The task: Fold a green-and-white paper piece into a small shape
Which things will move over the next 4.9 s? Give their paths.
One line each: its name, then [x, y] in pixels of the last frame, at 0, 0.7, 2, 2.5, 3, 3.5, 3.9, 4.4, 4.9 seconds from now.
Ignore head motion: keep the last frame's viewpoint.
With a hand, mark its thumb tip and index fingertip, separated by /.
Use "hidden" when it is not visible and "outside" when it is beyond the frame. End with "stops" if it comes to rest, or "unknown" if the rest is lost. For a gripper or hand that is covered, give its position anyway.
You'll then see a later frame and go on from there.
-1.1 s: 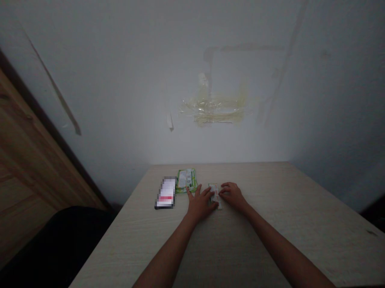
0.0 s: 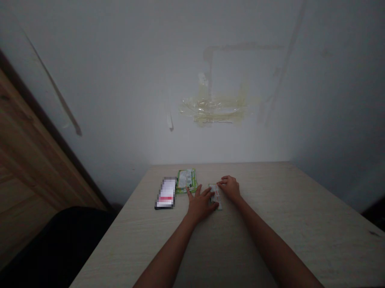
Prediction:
left hand: [218, 204]/[216, 194] [215, 199]/[215, 192] [214, 200]/[214, 194] [213, 198]/[213, 195] [212, 198]/[207, 181] [211, 199]/[209, 186] [213, 199]/[211, 191] [209, 197]/[212, 193] [213, 202]/[215, 196]
right hand: [219, 183]/[218, 183] [220, 192]/[218, 185] [223, 202]/[218, 195] [222, 200]/[219, 196] [223, 193]/[220, 190] [229, 193]/[222, 185] [226, 197]/[221, 193] [224, 200]/[218, 196] [224, 202]/[218, 196]

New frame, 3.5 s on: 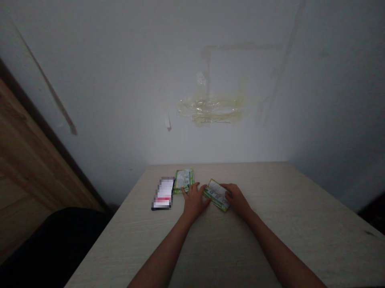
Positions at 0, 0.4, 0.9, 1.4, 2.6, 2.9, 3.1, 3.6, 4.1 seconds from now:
left hand: [209, 199]/[206, 186] [211, 199]/[209, 191] [207, 198]/[209, 194] [210, 202]/[212, 196] [214, 209]/[213, 197] [214, 204]/[213, 196] [213, 201]/[211, 195] [208, 196]/[207, 185] [208, 197]/[208, 184]
right hand: [227, 194]/[220, 185] [224, 198]/[219, 193] [222, 200]/[216, 196] [221, 202]/[216, 197] [229, 199]/[220, 196] [228, 200]/[221, 195] [226, 198]/[222, 196] [222, 195]/[220, 190] [223, 197]/[220, 183]

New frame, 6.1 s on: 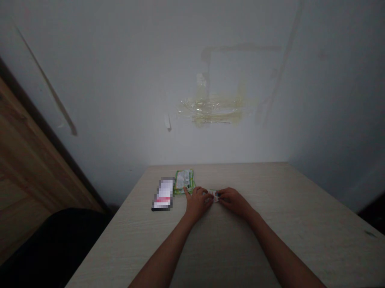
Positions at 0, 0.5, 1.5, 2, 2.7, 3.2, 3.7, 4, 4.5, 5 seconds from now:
right hand: [220, 201]/[216, 201] [221, 201]/[217, 199] [217, 195]/[215, 193] stops

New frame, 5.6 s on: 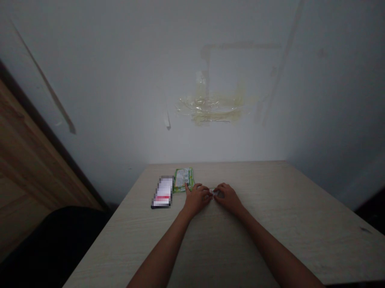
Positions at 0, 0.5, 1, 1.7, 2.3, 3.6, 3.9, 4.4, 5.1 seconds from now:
right hand: [215, 196]/[214, 192] [221, 193]/[217, 192] [219, 195]/[216, 193] [222, 196]/[220, 194] [220, 199]/[217, 198] [223, 196]/[221, 194] [224, 193]/[223, 192] [226, 191]/[225, 190] [223, 193]/[224, 190]

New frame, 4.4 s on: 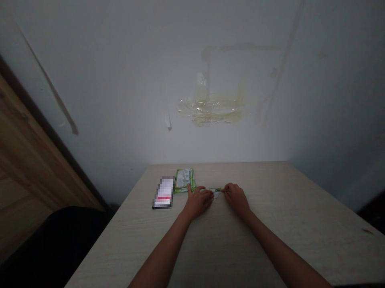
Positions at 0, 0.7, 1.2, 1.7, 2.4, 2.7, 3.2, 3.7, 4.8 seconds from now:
right hand: [226, 192]/[225, 191] [223, 194]/[225, 191] [223, 193]/[224, 190] [222, 196]/[223, 193] [220, 201]/[221, 197] stops

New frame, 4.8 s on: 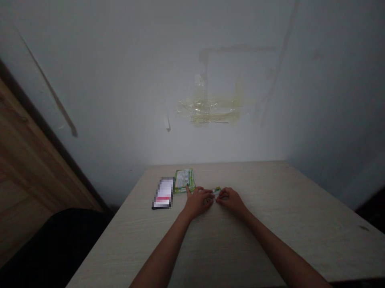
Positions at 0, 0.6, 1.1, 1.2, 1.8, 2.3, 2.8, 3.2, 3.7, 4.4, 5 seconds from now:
right hand: [218, 200]/[220, 197] [221, 195]/[222, 192] [222, 189]/[224, 187] [223, 189]/[224, 187] [223, 189]/[225, 187] [222, 191]/[223, 189] [221, 196]/[221, 193] [219, 200]/[220, 197] [219, 201]/[221, 196] [221, 196]/[221, 194] [223, 189]/[224, 188]

